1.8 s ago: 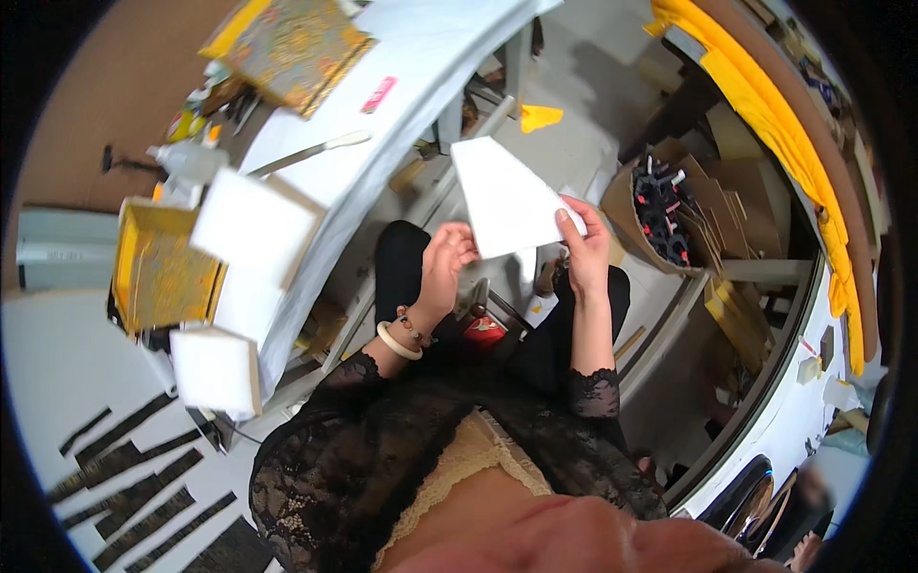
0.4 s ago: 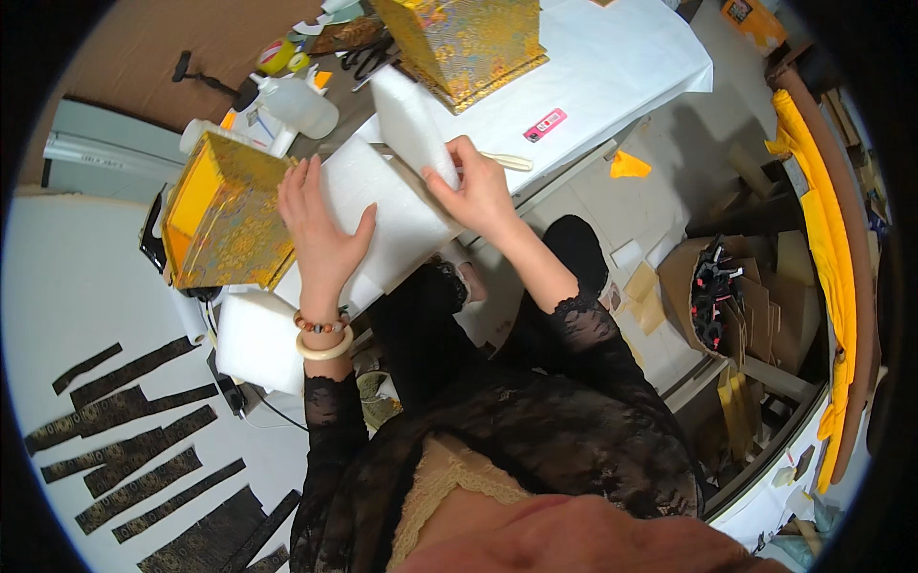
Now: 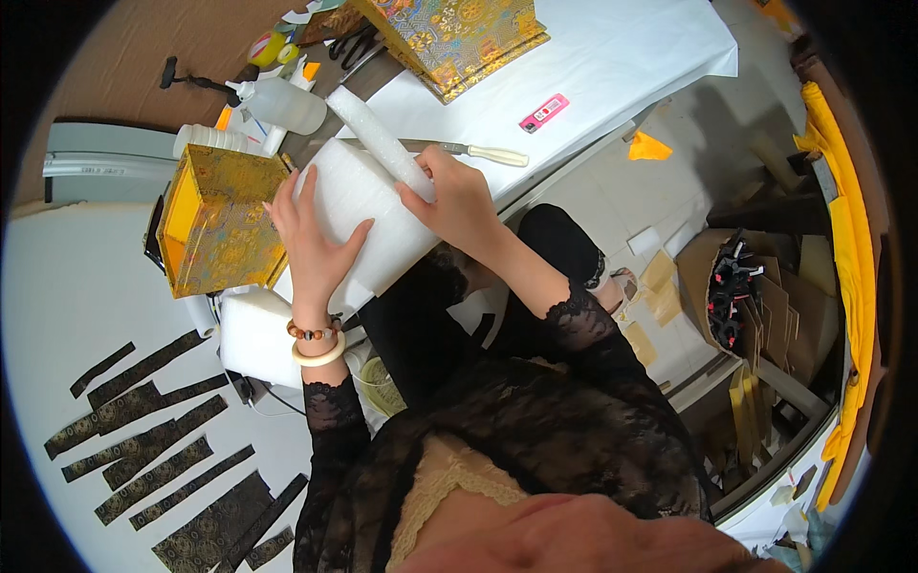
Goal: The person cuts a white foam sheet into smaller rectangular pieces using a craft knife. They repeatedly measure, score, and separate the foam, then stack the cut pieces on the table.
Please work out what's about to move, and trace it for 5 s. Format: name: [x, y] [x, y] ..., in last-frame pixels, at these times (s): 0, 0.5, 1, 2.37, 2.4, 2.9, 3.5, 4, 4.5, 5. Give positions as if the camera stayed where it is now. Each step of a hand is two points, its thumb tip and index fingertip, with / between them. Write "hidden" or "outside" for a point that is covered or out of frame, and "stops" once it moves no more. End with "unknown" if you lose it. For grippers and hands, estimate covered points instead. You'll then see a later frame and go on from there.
white trapezoid foam sheet: [380, 142] [383, 164] [386, 160] [399, 149] [401, 149] [397, 151] [400, 144] [385, 162] [396, 180] [419, 168]
left hand: [368, 222]/[318, 167] [373, 217]/[325, 167] [376, 214]/[330, 168] [402, 216]/[351, 166] [401, 216]/[351, 166] [400, 216]/[350, 163] [394, 219]/[346, 166] stops
right hand: [402, 186]/[421, 171] [421, 172]/[428, 175] [400, 202]/[407, 159] [413, 192]/[427, 169] [413, 193]/[429, 174] [420, 200]/[429, 163] [443, 167]/[450, 132] [410, 194]/[415, 158] [414, 235]/[391, 159] [367, 161]/[395, 121]

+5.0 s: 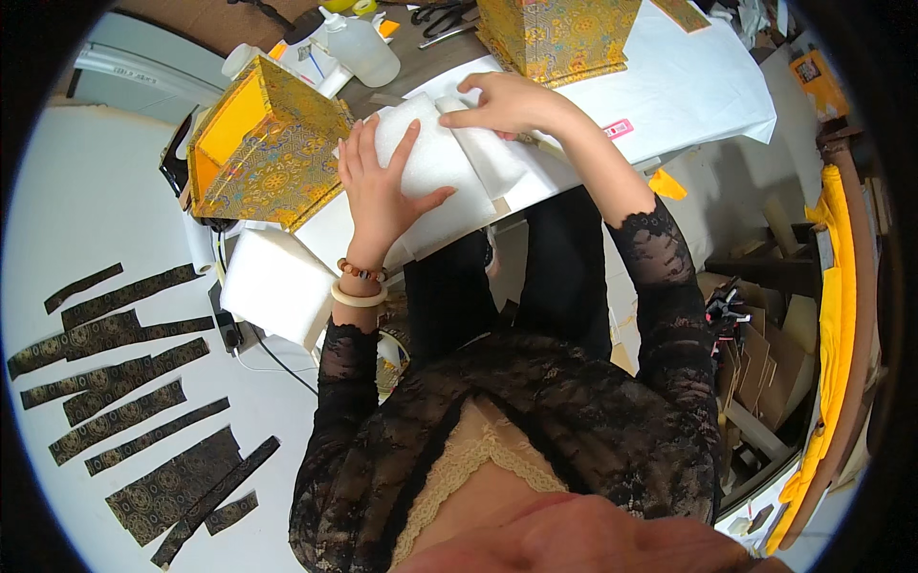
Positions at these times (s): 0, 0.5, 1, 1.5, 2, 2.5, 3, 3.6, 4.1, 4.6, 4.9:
white trapezoid foam sheet: [485, 148] [506, 117] [480, 112] [457, 113] [452, 121] [483, 109] [530, 150] [545, 148] [488, 84] [480, 138] [482, 155]
left hand: [447, 187]/[420, 123] [451, 186]/[423, 123] [447, 188]/[419, 124] [446, 188]/[418, 126] [448, 188]/[420, 125] [446, 188]/[418, 125] [447, 185]/[421, 123] [446, 185]/[420, 122] [455, 161]/[411, 84] [425, 165]/[383, 107] [436, 176]/[388, 109]
right hand: [443, 126]/[469, 97] [520, 131]/[542, 88] [484, 140]/[502, 105] [463, 153]/[479, 122] [470, 153]/[483, 123] [504, 148]/[514, 129] [523, 108]/[488, 109] [530, 136]/[499, 118] [520, 106]/[489, 99] [496, 140]/[485, 146] [500, 144]/[501, 135]

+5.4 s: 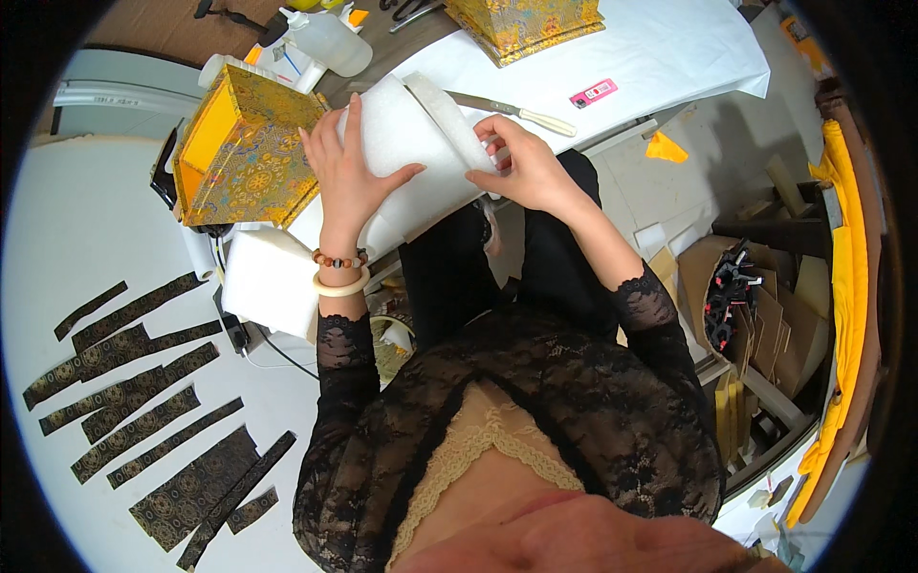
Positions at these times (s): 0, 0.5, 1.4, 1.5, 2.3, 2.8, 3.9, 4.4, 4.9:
white trapezoid foam sheet: [450, 127] [456, 132] [451, 121] [450, 122] [443, 113] [452, 109] [336, 145] [388, 205] [450, 218]
foam-covered cardboard box form: [406, 160] [409, 159] [410, 159] [410, 160] [401, 152] [397, 158] [386, 209] [351, 219] [351, 205]
left hand: [423, 167]/[361, 97] [433, 168]/[358, 95] [434, 168]/[360, 96] [433, 168]/[359, 97] [433, 169]/[362, 98] [374, 169]/[324, 161] [342, 177]/[406, 157] [324, 210]/[340, 170] [339, 259]/[275, 194]
right hand: [472, 178]/[478, 136] [487, 196]/[494, 155] [383, 69]/[400, 49] [384, 68]/[398, 49] [474, 182]/[472, 131] [503, 80]/[479, 91] [475, 111]/[461, 79] [458, 177]/[442, 109] [460, 283]/[458, 161]

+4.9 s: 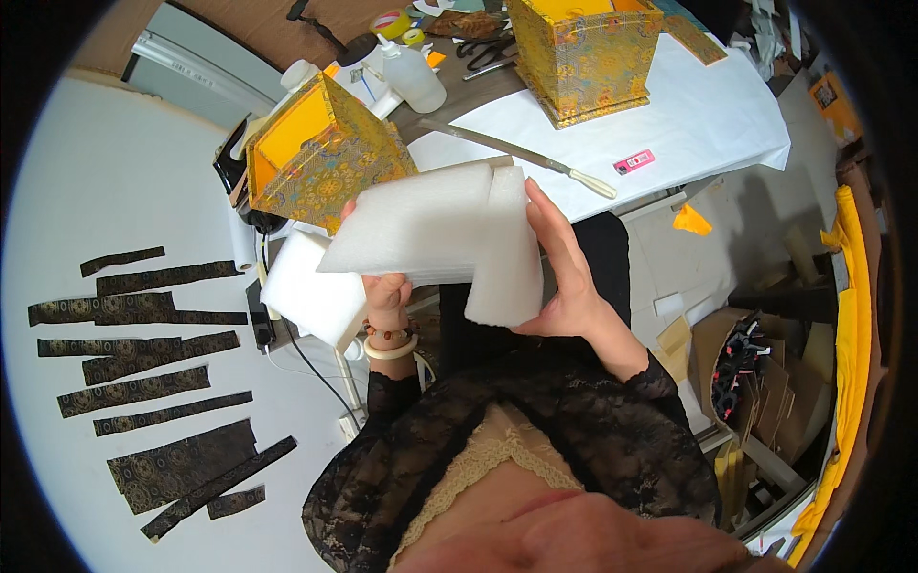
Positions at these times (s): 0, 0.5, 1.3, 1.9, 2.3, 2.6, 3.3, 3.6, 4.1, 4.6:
white trapezoid foam sheet: [506, 251] [516, 228] [520, 225] [532, 202] [521, 197] [489, 156] [487, 161] [483, 160] [484, 163] [474, 157]
foam-covered cardboard box form: [416, 226] [427, 226] [429, 224] [431, 215] [439, 215] [445, 193] [446, 197] [439, 195] [448, 205] [447, 203]
left hand: [400, 270]/[346, 201] [414, 259]/[359, 196] [417, 261]/[365, 194] [417, 262]/[354, 200] [424, 248]/[364, 192] [421, 195]/[390, 174] [464, 204]/[438, 162] [504, 223]/[469, 156] [474, 187]/[432, 137] [482, 189]/[446, 142]
right hand: [503, 311]/[523, 202] [509, 296]/[525, 186] [515, 297]/[529, 194] [534, 264]/[543, 192] [520, 249]/[532, 179] [508, 168]/[501, 141] [490, 182]/[493, 152] [485, 187]/[490, 157] [495, 168]/[505, 140] [485, 180]/[492, 142]

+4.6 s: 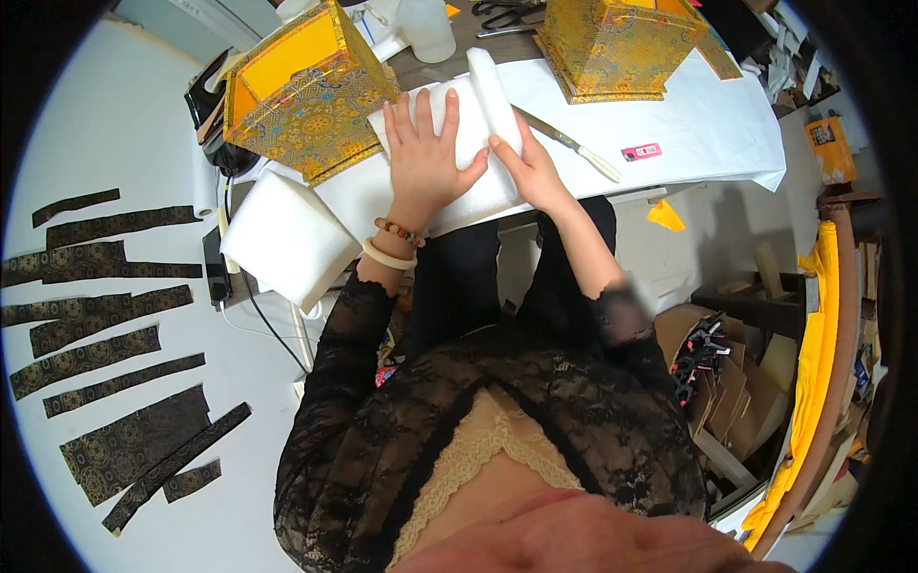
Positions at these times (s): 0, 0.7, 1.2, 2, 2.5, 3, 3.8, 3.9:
white trapezoid foam sheet: [496, 112] [496, 115] [483, 153] [494, 154] stops
foam-covered cardboard box form: [445, 158] [441, 151] [426, 150] [447, 146] [449, 153] [451, 147] stops
long knife with white handle: [559, 138] [559, 138] [559, 138] [545, 128] [498, 183] [498, 194] stops
left hand: [483, 149]/[457, 93] [397, 157]/[372, 145] [414, 126]/[390, 90] [456, 124]/[458, 88] [460, 120]/[443, 70] [457, 116]/[434, 65] [457, 116]/[425, 66] [456, 116]/[424, 65]
right hand: [490, 140]/[500, 102] [488, 138]/[504, 104] [484, 140]/[489, 135] [576, 184]/[591, 182] [525, 268]/[532, 259] [522, 270]/[523, 262] [537, 263]/[522, 263] [536, 264]/[521, 264]

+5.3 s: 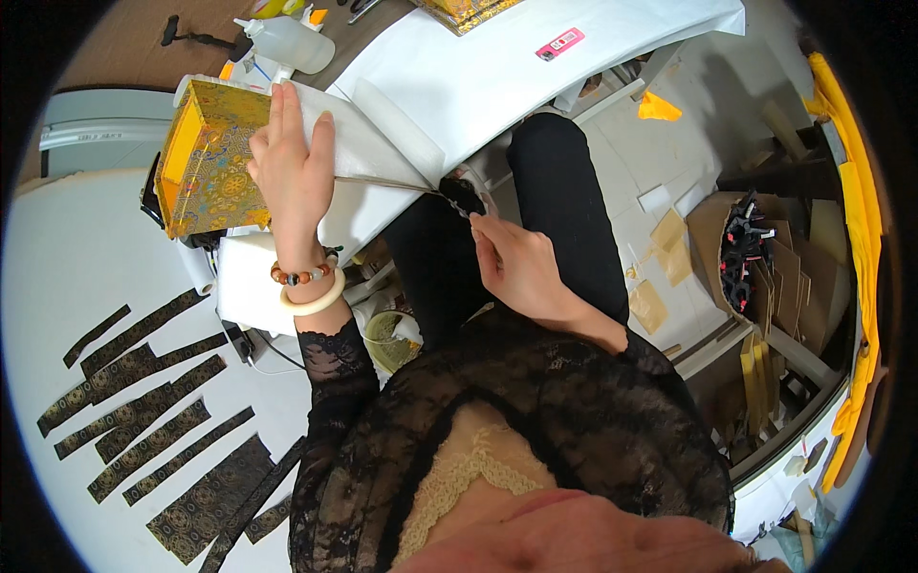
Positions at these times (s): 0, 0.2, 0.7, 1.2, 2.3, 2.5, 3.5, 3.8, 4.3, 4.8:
right hand: [484, 235]/[475, 218] [483, 227]/[475, 210] [479, 232]/[471, 219] [479, 236]/[469, 218] [474, 220]/[466, 207] [479, 222]/[472, 208] [475, 216]/[471, 209] stops

